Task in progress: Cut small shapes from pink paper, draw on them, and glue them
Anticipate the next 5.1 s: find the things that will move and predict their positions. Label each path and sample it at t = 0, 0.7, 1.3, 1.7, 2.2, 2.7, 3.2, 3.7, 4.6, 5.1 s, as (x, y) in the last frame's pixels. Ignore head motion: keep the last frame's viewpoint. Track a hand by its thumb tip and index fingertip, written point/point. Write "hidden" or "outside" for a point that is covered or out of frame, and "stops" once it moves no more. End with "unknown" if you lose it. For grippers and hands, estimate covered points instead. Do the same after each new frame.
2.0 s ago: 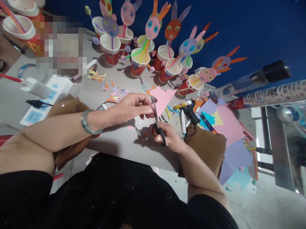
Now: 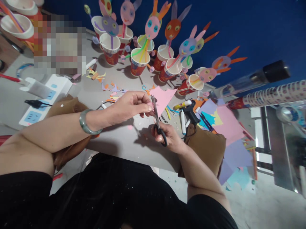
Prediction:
black-handled scissors: (158, 123) (158, 123) (158, 122) (159, 123) (159, 122) (163, 121) (166, 119) (168, 118) (161, 120) (157, 123)
small pink paper cutout: (153, 107) (152, 105) (152, 104) (152, 103) (151, 102) (151, 104) (152, 126) (153, 124) (153, 108) (153, 108)
left hand: (154, 108)/(149, 109) (153, 106)/(149, 108) (153, 104)/(148, 106) (153, 104)/(148, 106) (154, 102)/(147, 104) (154, 105)/(149, 107) (154, 128)/(149, 128) (154, 118)/(151, 124) (155, 108)/(150, 110) (154, 109)/(150, 111)
right hand: (156, 140)/(158, 137) (156, 139)/(159, 137) (155, 138)/(159, 136) (156, 138)/(159, 137) (156, 138)/(159, 137) (162, 137)/(159, 136) (150, 129)/(156, 128) (151, 127)/(157, 127) (153, 137)/(155, 130) (150, 140)/(155, 135)

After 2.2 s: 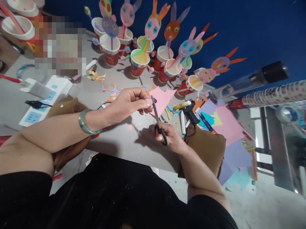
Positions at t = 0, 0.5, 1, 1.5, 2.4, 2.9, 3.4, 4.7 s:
black-handled scissors: (158, 123) (163, 121) (166, 119) (167, 118) (161, 121) (157, 123) stops
small pink paper cutout: (151, 102) (151, 104) (152, 126) (153, 124) (152, 108) stops
left hand: (154, 102)/(147, 104) (154, 105)/(148, 108) (154, 129)/(149, 129) (154, 118)/(151, 125) (154, 109)/(150, 111) stops
right hand: (155, 138)/(159, 137) (162, 138)/(159, 136) (150, 129)/(156, 129) (150, 127)/(157, 128) (153, 138)/(155, 130) (150, 140)/(155, 136) stops

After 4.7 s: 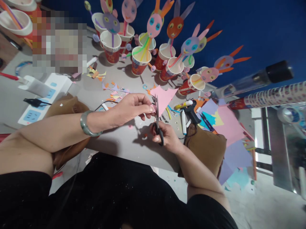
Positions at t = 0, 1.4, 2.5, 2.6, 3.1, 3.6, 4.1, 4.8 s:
black-handled scissors: (158, 122) (157, 123) (158, 123) (158, 123) (161, 119) (158, 121) (164, 119) (157, 124)
small pink paper cutout: (153, 109) (153, 107) (153, 106) (153, 105) (153, 106) (152, 126) (154, 116) (153, 112)
left hand: (155, 109)/(150, 110) (155, 108)/(150, 109) (154, 108)/(150, 109) (155, 108)/(150, 109) (155, 109)/(149, 110) (151, 131)/(148, 129) (156, 117)/(151, 117) (154, 112)/(149, 113)
right hand: (152, 139)/(156, 136) (153, 139)/(156, 136) (153, 140)/(156, 137) (153, 139)/(156, 137) (157, 134)/(158, 135) (149, 128)/(157, 131) (153, 132)/(158, 129) (153, 143)/(155, 136)

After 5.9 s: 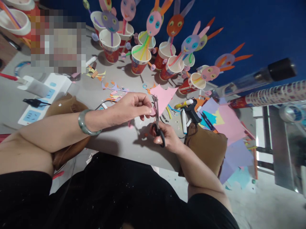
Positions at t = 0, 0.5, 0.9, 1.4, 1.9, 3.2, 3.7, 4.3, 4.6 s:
black-handled scissors: (157, 123) (157, 123) (157, 124) (157, 124) (157, 124) (155, 143) (161, 154) (161, 151) (159, 148)
small pink paper cutout: (153, 111) (153, 111) (153, 110) (152, 110) (152, 109) (152, 96) (129, 126) (130, 124) (130, 124)
left hand: (154, 112)/(149, 111) (153, 112)/(149, 111) (153, 112)/(149, 110) (153, 111)/(149, 110) (152, 110)/(148, 110) (152, 97)/(149, 98) (122, 130)/(122, 129) (125, 120)/(129, 117) (126, 117)/(126, 118)
right hand: (154, 141)/(156, 136) (155, 142)/(156, 137) (155, 142)/(156, 137) (154, 142)/(156, 137) (154, 142)/(156, 137) (160, 150)/(166, 149) (167, 161)/(172, 159) (165, 156)/(167, 154) (163, 154)/(165, 151)

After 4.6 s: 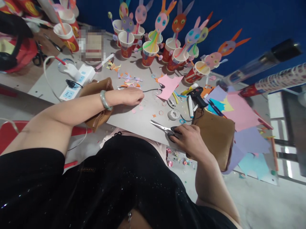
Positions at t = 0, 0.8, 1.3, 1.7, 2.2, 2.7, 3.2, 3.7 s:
black-handled scissors: (167, 130) (164, 127) (164, 129) (164, 129) (211, 125) (217, 123) (215, 122) hidden
left hand: (138, 101)/(137, 103) (139, 109)/(140, 108) (141, 108)/(142, 109) (147, 103)/(149, 101) (149, 107)/(148, 109) (153, 113)/(150, 116) (151, 113)/(151, 117) (149, 114)/(150, 118)
right hand: (171, 135)/(173, 132) (167, 133)/(169, 130) (166, 133)/(168, 131) (166, 133)/(168, 131) (206, 130)/(209, 132) (218, 126)/(218, 129) (208, 125)/(212, 127) (194, 120)/(198, 121)

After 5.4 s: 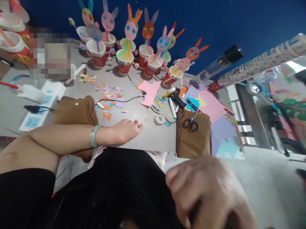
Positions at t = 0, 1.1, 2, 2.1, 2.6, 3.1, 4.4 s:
white marker with blue end: (173, 109) (178, 107) (157, 125) (152, 126) (155, 124) (146, 125) (149, 126)
left hand: (131, 128)/(137, 128) (139, 139)/(139, 129) (139, 140)/(141, 130) (137, 138)/(141, 130) (136, 137)/(138, 133) (134, 133)/(143, 130) (134, 134)/(144, 130)

